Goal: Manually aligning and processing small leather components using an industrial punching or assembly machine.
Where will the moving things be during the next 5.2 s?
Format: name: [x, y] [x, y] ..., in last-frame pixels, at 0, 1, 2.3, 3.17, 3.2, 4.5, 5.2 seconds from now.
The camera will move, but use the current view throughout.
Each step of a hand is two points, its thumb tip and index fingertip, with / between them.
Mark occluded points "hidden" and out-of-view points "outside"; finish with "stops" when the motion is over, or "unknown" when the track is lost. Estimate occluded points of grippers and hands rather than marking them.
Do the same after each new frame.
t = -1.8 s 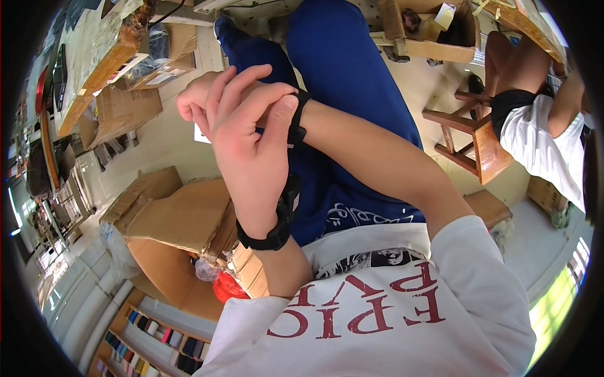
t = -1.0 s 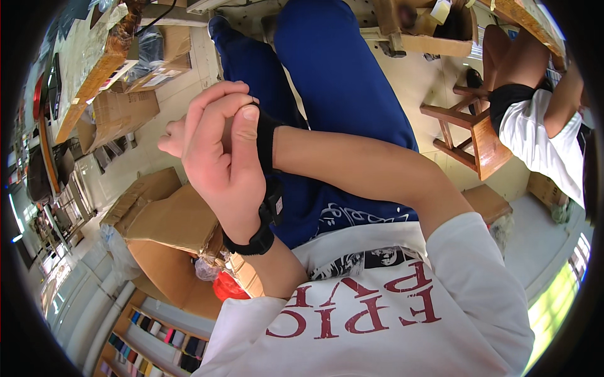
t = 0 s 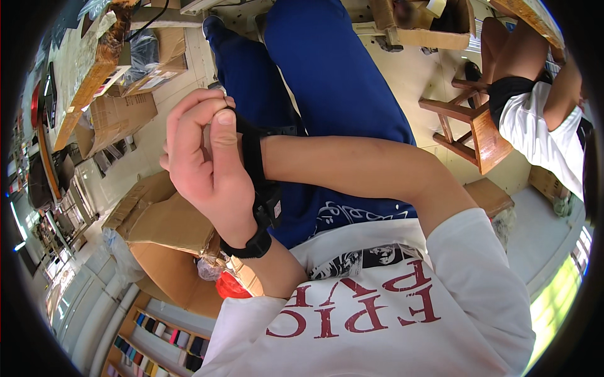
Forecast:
left hand: [223, 114]/[223, 106] [183, 129]/[187, 123] [239, 104]/[239, 96] [230, 132]/[239, 116] [230, 128]/[238, 114] [255, 130]/[259, 116] [266, 180]/[280, 158]
right hand: [187, 170]/[185, 165] [167, 176]/[163, 169] [182, 185]/[181, 183] [185, 180]/[185, 176] [184, 181]/[186, 180] [207, 198]/[204, 194] [184, 164]/[187, 164]

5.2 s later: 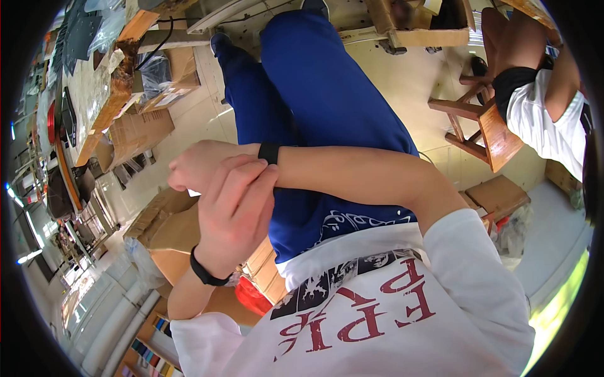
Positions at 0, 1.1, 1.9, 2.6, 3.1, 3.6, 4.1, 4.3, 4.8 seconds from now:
studded black leather piece with white backing: [193, 192] [213, 164] hidden hidden hidden hidden hidden hidden hidden
left hand: [266, 192]/[275, 173] [220, 166]/[203, 151] [251, 188]/[241, 178] [268, 189]/[258, 179] [259, 184]/[250, 174] [255, 185]/[247, 175] [258, 180]/[250, 171] [266, 180]/[258, 171] [266, 179]/[258, 170]
right hand: [197, 180]/[200, 180] [194, 160]/[192, 147] [219, 225]/[207, 220] [198, 211]/[199, 207] [197, 209]/[199, 207] [204, 218]/[200, 214] [211, 217]/[210, 213] [208, 209]/[208, 206] [209, 209]/[204, 205]

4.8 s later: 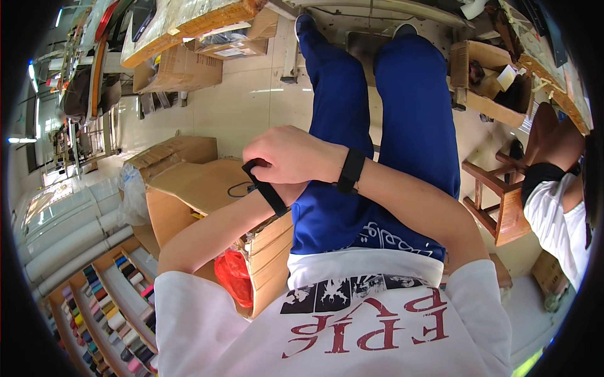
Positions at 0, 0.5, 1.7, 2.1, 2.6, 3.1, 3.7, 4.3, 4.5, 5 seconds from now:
studded black leather piece with white backing: hidden hidden [278, 114] [207, 90] [191, 72] [178, 91] [223, 115] [258, 80] [260, 81] [258, 120]
left hand: [310, 168]/[305, 156] [301, 163]/[296, 153] [275, 120]/[273, 114] [206, 94]/[213, 97] [180, 78]/[184, 73] [161, 101]/[166, 87] [215, 122]/[223, 114] [199, 128]/[214, 122] [188, 116]/[201, 111] [234, 138]/[231, 119]
right hand: [259, 170]/[254, 164] [256, 170]/[250, 167] [273, 160]/[258, 161] [271, 111]/[272, 102] [242, 173]/[254, 171] [238, 174]/[249, 183] [244, 120]/[248, 138] [268, 87]/[273, 90] [269, 87]/[276, 91] [274, 129]/[277, 129]

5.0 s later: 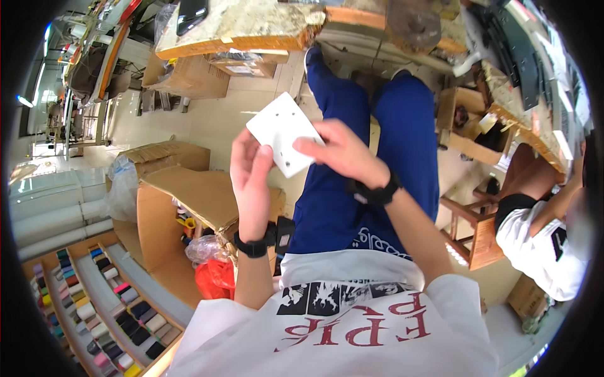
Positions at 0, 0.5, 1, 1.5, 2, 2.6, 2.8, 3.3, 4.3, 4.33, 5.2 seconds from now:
studded black leather piece with white backing: [285, 135] [351, 161] [368, 121] [344, 119] [354, 143] [393, 111] [394, 117] [373, 122] [376, 117] [377, 117] [368, 123]
left hand: [265, 145]/[260, 129] [326, 166]/[318, 150] [342, 132]/[333, 124] [322, 129]/[328, 113] [351, 131]/[361, 123] [330, 80]/[348, 83] [353, 89]/[369, 96] [346, 114]/[351, 113] unknown
right hand: [298, 144]/[297, 145] [394, 175]/[380, 170] [424, 134]/[406, 126] [378, 104]/[371, 88] [363, 123]/[347, 100] [405, 100]/[403, 100] [406, 107]/[404, 107] [390, 109]/[388, 111] [386, 100]/[379, 106] [385, 100]/[379, 107] [376, 106]/[370, 113]

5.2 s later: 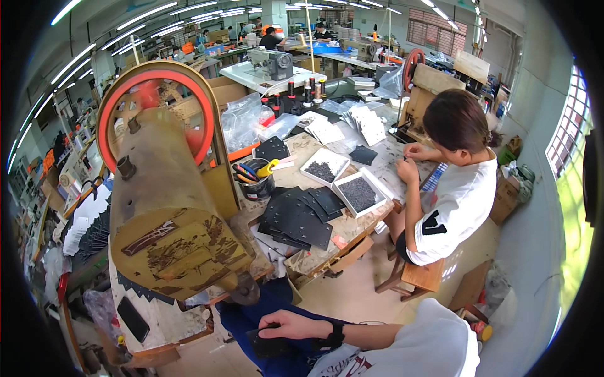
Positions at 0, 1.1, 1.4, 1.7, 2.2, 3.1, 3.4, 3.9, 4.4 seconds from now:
studded black leather piece with white backing: [266, 342] [265, 345] [264, 343] [264, 343] [267, 344] [271, 322] [255, 306] stops
right hand: [261, 335]/[263, 336] [260, 339]/[262, 340] [260, 339]/[261, 339] [259, 338]/[262, 338] [260, 341]/[263, 341] [270, 310]/[277, 312] [255, 287]/[264, 292] [251, 283]/[262, 290] [251, 282]/[266, 290]

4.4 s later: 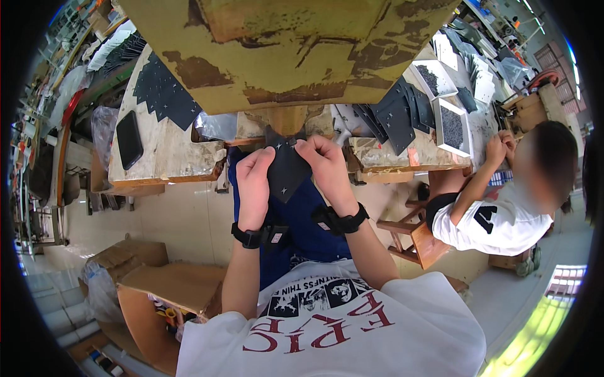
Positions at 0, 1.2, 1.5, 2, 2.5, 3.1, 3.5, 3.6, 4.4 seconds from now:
studded black leather piece with white backing: [286, 170] [283, 167] [291, 188] [292, 171] [294, 166] [293, 165] [293, 167] [292, 166] [292, 174]
left hand: [268, 148]/[275, 163] [266, 171]/[272, 161] [277, 191]/[283, 175] [275, 154]/[277, 170] [275, 146]/[267, 168] [272, 147]/[278, 162] [271, 146]/[277, 160] [272, 144]/[277, 160] [275, 153]/[267, 170]
right hand: [298, 142]/[308, 161] [311, 145]/[310, 162] [310, 167]/[312, 159] [304, 154]/[308, 167] [305, 147]/[308, 162] [306, 144]/[308, 161] [308, 146]/[306, 160] [308, 146]/[305, 159] [303, 152]/[311, 168]

